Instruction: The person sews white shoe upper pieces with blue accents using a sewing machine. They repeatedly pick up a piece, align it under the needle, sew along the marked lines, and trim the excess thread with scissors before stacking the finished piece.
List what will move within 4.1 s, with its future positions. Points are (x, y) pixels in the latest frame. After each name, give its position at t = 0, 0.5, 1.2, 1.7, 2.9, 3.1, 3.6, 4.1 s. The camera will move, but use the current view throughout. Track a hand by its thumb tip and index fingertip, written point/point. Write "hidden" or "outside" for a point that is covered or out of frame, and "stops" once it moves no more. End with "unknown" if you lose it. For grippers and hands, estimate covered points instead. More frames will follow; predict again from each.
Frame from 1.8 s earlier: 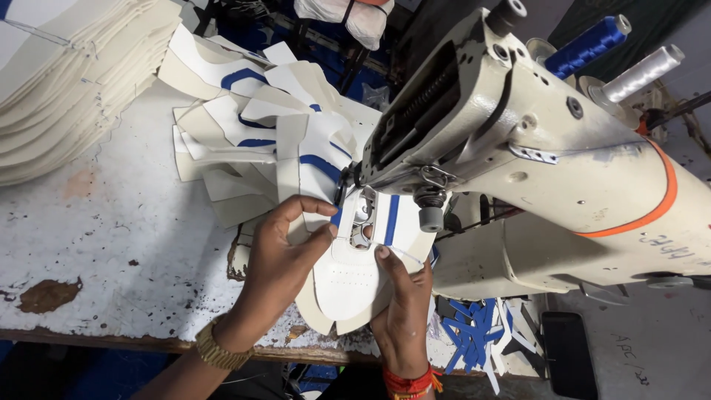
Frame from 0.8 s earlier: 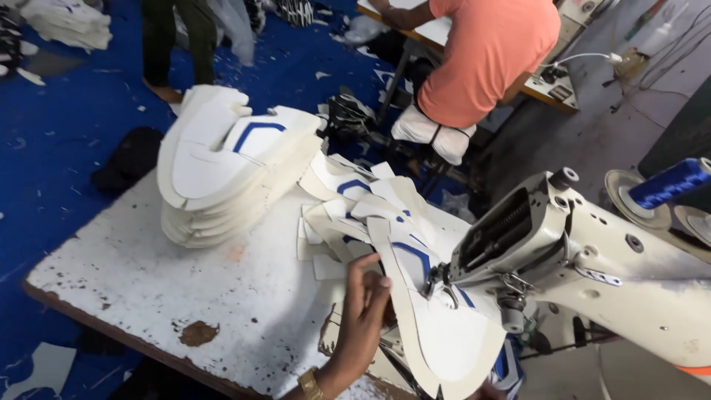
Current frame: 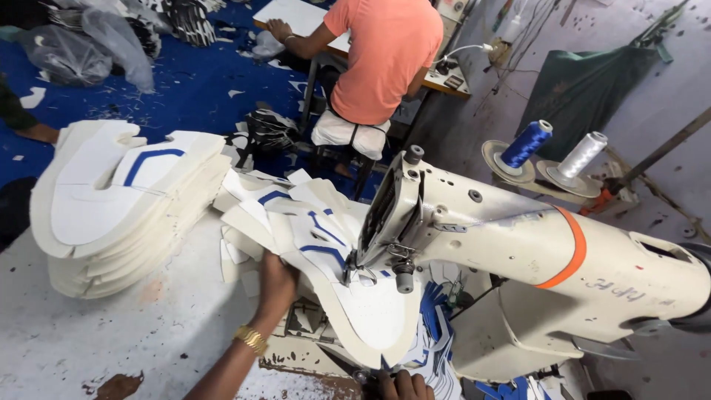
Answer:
bunch of stitched shoe uppers: (267, 211) (273, 219) (280, 218) (263, 223) (271, 224) (271, 224) (273, 216) (276, 214)
black-handled scissors: (361, 376) (340, 360) (299, 329) (304, 338) (323, 348) (323, 348) (329, 358) (334, 360)
left hand: (297, 259)/(288, 236) (296, 284)/(288, 264) (297, 284)/(288, 267) (290, 283)/(284, 273) (295, 281)/(286, 268) (296, 280)/(285, 268) (288, 263)/(261, 244) (275, 259)/(235, 230)

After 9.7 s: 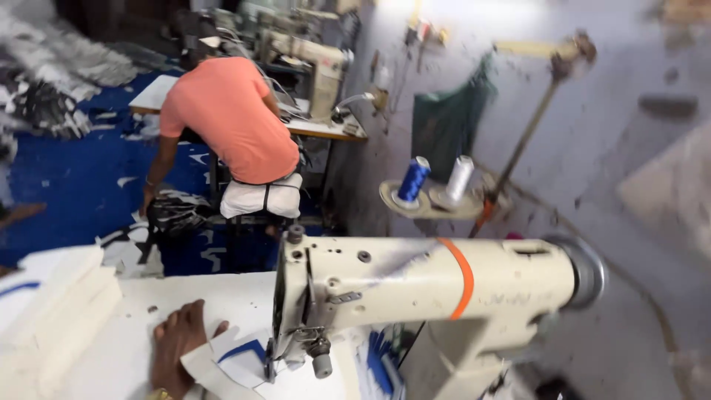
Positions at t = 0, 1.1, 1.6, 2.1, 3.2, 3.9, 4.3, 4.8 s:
white shoe upper with blue stripes: (272, 372) (272, 372) (272, 372) (272, 372) outside outside stops
left hand: (227, 321)/(202, 301) (227, 321)/(209, 310) (206, 312)/(201, 312) (264, 295)/(278, 293) (266, 390)/(271, 368) outside/(260, 392) outside/(259, 376) (259, 380)/(258, 341)

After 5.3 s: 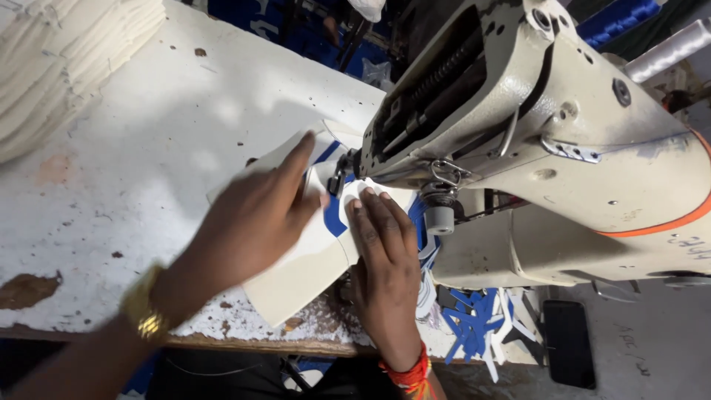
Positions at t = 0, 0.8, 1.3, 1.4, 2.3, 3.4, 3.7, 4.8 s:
white shoe upper with blue stripes: (317, 217) (327, 208) (344, 176) (340, 175) (330, 166) stops
white shoe upper with blue stripes: outside outside outside outside outside outside (203, 280) (183, 316)
left hand: (318, 207)/(312, 157) (327, 183)/(328, 157) (336, 167)/(345, 149) (322, 161)/(324, 145) outside outside (189, 396)/(135, 371) (159, 364)/(150, 342)
right hand: (372, 260)/(355, 200) (368, 245)/(358, 193) (378, 235)/(374, 188) (376, 227)/(373, 184) (344, 280)/(345, 266) (285, 344)/(290, 306) (231, 325)/(224, 292) (415, 264)/(410, 245)

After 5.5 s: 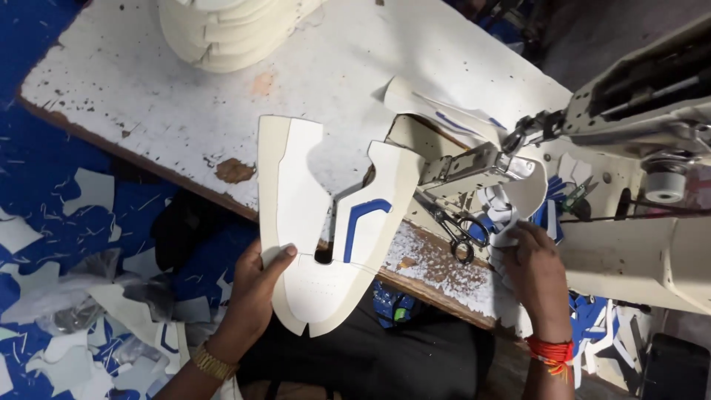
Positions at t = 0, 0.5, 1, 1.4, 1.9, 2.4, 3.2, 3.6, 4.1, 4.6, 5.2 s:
white shoe upper with blue stripes: (328, 228) (329, 225) (329, 227) (325, 228) (327, 229) (330, 231) (332, 240) (337, 239) (349, 274) (409, 261) (424, 196)
blue angled accent strip: hidden hidden (354, 242) (303, 216) (306, 217) (315, 217) (321, 224) (324, 227) (364, 256) (451, 252) (481, 194)
left hand: (291, 249)/(294, 240) (294, 253)/(296, 240) (298, 252)/(298, 238) (296, 250)/(297, 232) (304, 256)/(298, 233) (308, 260)/(300, 232) (315, 273)/(318, 248) (319, 273)/(325, 252) (327, 302)/(343, 285) (405, 263)/(437, 259) (438, 187)/(461, 192)
right hand: (509, 247)/(510, 232) (552, 249)/(552, 236) (372, 251)/(367, 234) (323, 217)/(303, 198) (322, 214)/(305, 199) (330, 214)/(337, 176) (324, 227)/(311, 202) (329, 226)/(316, 201) (368, 249)/(362, 228) (468, 252)/(478, 231) (501, 204)/(508, 182)

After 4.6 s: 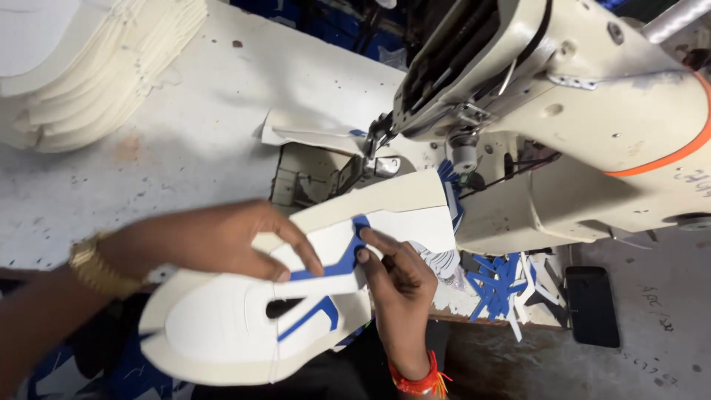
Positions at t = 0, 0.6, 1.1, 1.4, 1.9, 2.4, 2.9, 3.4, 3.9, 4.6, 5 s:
white shoe upper with blue stripes: (300, 283) (301, 216) (274, 188) (273, 187) (312, 223) (333, 209) (360, 210) (383, 218) (399, 204) (388, 199) (389, 185)
blue angled accent strip: (339, 262) (355, 199) (340, 188) (339, 183) (361, 181) (364, 160) (368, 155) (373, 166) (377, 167) (372, 147) (371, 122)
left hand: (289, 289)/(324, 274) (304, 205)/(335, 202) (290, 175)/(319, 178) (283, 169)/(311, 172) (316, 205)/(339, 194) (334, 184)/(355, 168) (350, 198)/(363, 176) (370, 219)/(374, 185) (376, 218)/(377, 186) (374, 197)/(375, 176) (376, 172)/(367, 161)
right hand: (360, 255)/(364, 233) (378, 202)/(381, 180) (361, 203)/(373, 174) (357, 199)/(369, 167) (360, 210)/(374, 171) (358, 212)/(373, 164) (372, 211)/(376, 162) (444, 265)/(439, 211) (490, 234)/(526, 199) (426, 225)/(450, 190) (431, 191)/(438, 168)

